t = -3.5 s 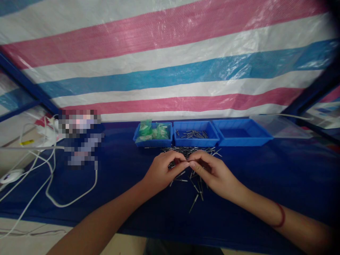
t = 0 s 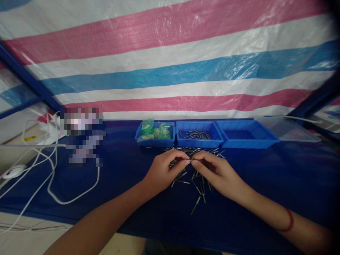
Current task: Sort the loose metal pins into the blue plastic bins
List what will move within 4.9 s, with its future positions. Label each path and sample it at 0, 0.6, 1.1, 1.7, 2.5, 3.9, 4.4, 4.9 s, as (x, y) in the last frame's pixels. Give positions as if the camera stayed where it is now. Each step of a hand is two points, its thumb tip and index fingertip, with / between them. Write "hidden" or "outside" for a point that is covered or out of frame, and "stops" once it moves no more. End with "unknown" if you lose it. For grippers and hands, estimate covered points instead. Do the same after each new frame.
metal pin: (190, 160) (197, 151) hidden hidden hidden hidden hidden hidden
left hand: (188, 162)/(189, 161) (185, 160)/(188, 153) (185, 169)/(185, 161) (185, 169)/(186, 166) (180, 163)/(183, 161) (181, 166)/(184, 164) (182, 166)/(185, 165) (185, 164)/(187, 158)
right hand: (193, 163)/(192, 167) (201, 154)/(201, 155) (197, 159)/(193, 153) (196, 164)/(190, 165) (190, 161)/(185, 157) (190, 159)/(192, 160) (192, 162)/(194, 163) (198, 161)/(198, 164)

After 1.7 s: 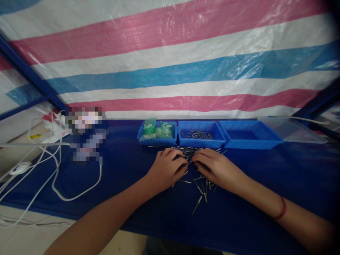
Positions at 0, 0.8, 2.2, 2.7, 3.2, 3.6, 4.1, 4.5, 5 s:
left hand: (187, 169)/(188, 165) (182, 162)/(185, 161) (183, 165)/(186, 163) (184, 165)/(187, 164) (187, 163)/(189, 157) (187, 164)/(188, 158) (189, 160)/(189, 159) (188, 158)/(188, 157) (188, 160)/(190, 161)
right hand: (198, 164)/(192, 165) (192, 160)/(187, 156) (192, 159)/(194, 159) (194, 162)/(196, 163) (200, 160)/(200, 163) (201, 158)/(195, 154) (194, 161)/(193, 162) (193, 162)/(188, 160) (195, 164)/(196, 162)

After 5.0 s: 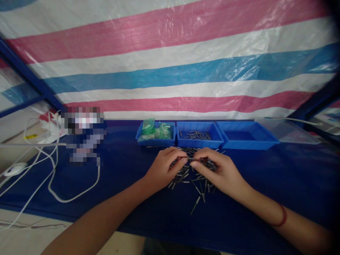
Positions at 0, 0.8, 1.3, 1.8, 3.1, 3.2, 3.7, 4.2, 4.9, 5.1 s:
metal pin: hidden hidden hidden hidden (191, 159) (191, 160) (190, 159) (206, 134) hidden hidden
left hand: (187, 160)/(189, 161) (175, 158)/(184, 156) (181, 163)/(186, 162) (185, 165)/(188, 164) (193, 166)/(189, 164) (193, 166)/(189, 165) (189, 162)/(187, 162) (197, 179)/(196, 168) (194, 174)/(192, 172) (193, 167)/(192, 167)
right hand: (193, 165)/(194, 163) (202, 149)/(197, 148) (192, 157)/(189, 160) (193, 159)/(191, 163) (193, 159)/(194, 161) (193, 160)/(193, 162) (197, 162)/(192, 162) (209, 137)/(208, 135) (200, 160)/(194, 161) (194, 169)/(189, 168)

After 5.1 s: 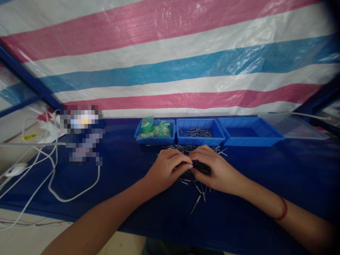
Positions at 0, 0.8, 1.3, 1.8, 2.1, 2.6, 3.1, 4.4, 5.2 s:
left hand: (192, 167)/(191, 166) (186, 164)/(187, 160) (184, 165)/(185, 159) (184, 166)/(186, 160) (184, 166)/(185, 160) (184, 166)/(186, 161) (185, 167)/(186, 161) (187, 159)/(188, 160) (187, 166)/(191, 159)
right hand: (194, 168)/(189, 167) (195, 160)/(193, 162) (197, 152)/(192, 151) (195, 153)/(193, 154) (193, 152)/(192, 154) (194, 152)/(194, 154) (195, 153)/(195, 155) (193, 161)/(194, 161) (206, 149)/(203, 148)

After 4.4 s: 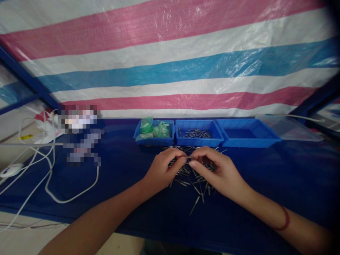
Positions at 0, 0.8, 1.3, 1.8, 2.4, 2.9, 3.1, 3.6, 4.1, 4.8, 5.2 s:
left hand: (186, 159)/(187, 161) (186, 167)/(190, 160) (185, 167)/(189, 165) (187, 173)/(188, 164) (182, 168)/(184, 165) (183, 165)/(185, 161) (187, 165)/(187, 159) (188, 163)/(188, 162) (187, 162)/(189, 164) (187, 170)/(189, 164) (186, 172)/(187, 167)
right hand: (192, 162)/(193, 162) (205, 150)/(202, 149) (200, 161)/(197, 159) (199, 161)/(198, 160) (194, 171)/(191, 173) (195, 169)/(194, 172) (195, 162)/(195, 166) (190, 164)/(188, 168) (194, 165)/(194, 163) (202, 148)/(199, 145) (195, 166)/(192, 166)

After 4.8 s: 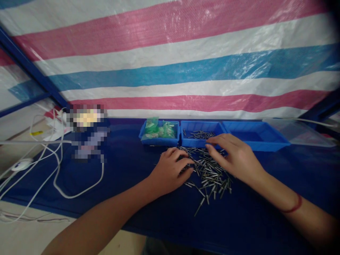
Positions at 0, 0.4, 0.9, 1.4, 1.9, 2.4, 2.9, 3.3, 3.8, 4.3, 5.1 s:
left hand: (193, 171)/(195, 164) (191, 173)/(192, 167) (191, 171)/(192, 169) (190, 166)/(190, 166) (191, 168)/(192, 166) (191, 169)/(193, 166) (193, 167)/(193, 161) (196, 164)/(195, 161) (194, 162)/(196, 161) (194, 164)/(198, 167) (192, 167)/(197, 166)
right hand: (208, 149)/(206, 145) (201, 167)/(198, 167) (201, 166)/(198, 168) (211, 156)/(206, 156) (209, 155)/(206, 156) (208, 154)/(207, 157) (208, 155)/(208, 157) (199, 166)/(197, 168) (198, 164)/(197, 166) (204, 169)/(201, 167) (207, 161)/(200, 158)

